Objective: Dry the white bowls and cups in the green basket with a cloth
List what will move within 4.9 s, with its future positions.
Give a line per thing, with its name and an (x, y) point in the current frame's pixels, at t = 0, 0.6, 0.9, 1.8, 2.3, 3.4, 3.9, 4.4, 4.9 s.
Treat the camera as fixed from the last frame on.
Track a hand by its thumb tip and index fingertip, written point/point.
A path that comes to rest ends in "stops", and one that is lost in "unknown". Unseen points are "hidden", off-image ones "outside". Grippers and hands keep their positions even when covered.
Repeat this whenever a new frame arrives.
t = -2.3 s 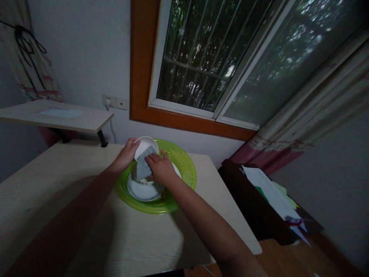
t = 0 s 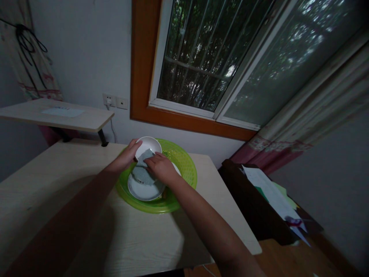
gray cloth: (144, 166) (149, 155) (144, 161) (143, 164) (146, 161) stops
right hand: (146, 169)/(145, 164) (152, 164)/(150, 163) (145, 169)/(143, 163) (145, 171)/(144, 165) (149, 170)/(147, 167) stops

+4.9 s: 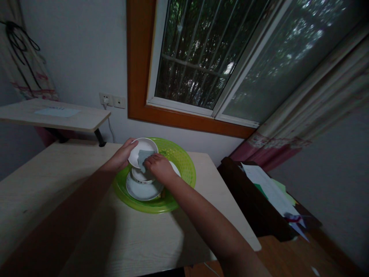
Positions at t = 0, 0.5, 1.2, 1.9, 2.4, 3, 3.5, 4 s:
right hand: (148, 167)/(148, 166) (144, 168)/(145, 166) (144, 169)/(141, 165) (144, 169)/(146, 153) (145, 167)/(146, 167) (148, 168)/(148, 167) (139, 174)/(136, 158) (147, 165)/(147, 163)

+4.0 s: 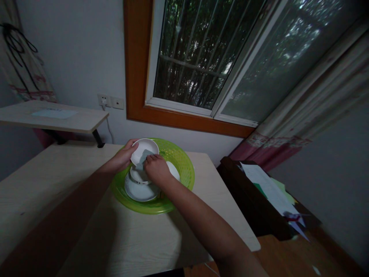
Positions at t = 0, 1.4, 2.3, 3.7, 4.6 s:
gray cloth: (144, 158) (141, 162) (149, 155) (140, 165) (141, 164)
right hand: (146, 166)/(146, 163) (143, 168)/(143, 166) (154, 160)/(152, 160) (142, 170)/(142, 166) (146, 169)/(142, 165)

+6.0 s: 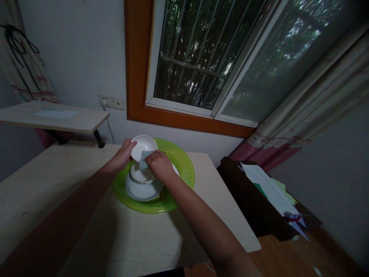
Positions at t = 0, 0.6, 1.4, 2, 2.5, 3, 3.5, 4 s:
left hand: (137, 143)/(136, 142) (138, 143)/(135, 142) (135, 151)/(134, 141) (138, 146)/(137, 142) (141, 149)/(141, 145) stops
right hand: (148, 164)/(147, 163) (148, 163)/(148, 162) (147, 164)/(147, 163) (146, 166)/(146, 164) (141, 174)/(137, 158) (146, 167)/(147, 165) (138, 178)/(136, 158) (137, 176)/(142, 156)

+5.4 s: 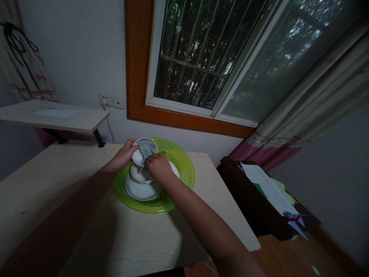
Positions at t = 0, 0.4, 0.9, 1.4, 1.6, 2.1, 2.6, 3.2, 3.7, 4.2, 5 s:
right hand: (148, 166)/(148, 166) (139, 175)/(135, 161) (147, 165)/(146, 164) (144, 168)/(143, 165) (142, 166)/(142, 164) (149, 165)/(148, 165) (139, 169)/(135, 160) (147, 164)/(147, 164) (146, 167)/(146, 166) (144, 167)/(143, 166) (143, 167)/(142, 164)

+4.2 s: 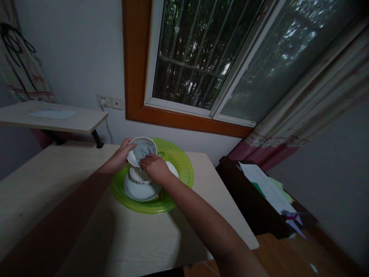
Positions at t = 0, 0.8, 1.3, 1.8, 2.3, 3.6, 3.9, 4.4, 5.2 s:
gray cloth: (143, 152) (145, 149) (144, 150) (143, 152) (144, 152) (168, 150) (161, 150) hidden hidden
left hand: (138, 146)/(136, 142) (138, 141)/(136, 141) (137, 145)/(136, 141) (139, 143)/(137, 144) (140, 145)/(139, 145) (136, 142)/(134, 142) (141, 145)/(140, 142) (146, 152)/(145, 143) (137, 157)/(145, 145)
right hand: (143, 168)/(142, 167) (142, 167)/(141, 165) (146, 165)/(146, 165) (143, 169)/(142, 167) (137, 170)/(134, 161) (174, 142)/(170, 150) (153, 150)/(152, 150) (158, 152)/(155, 151) (160, 154)/(156, 145)

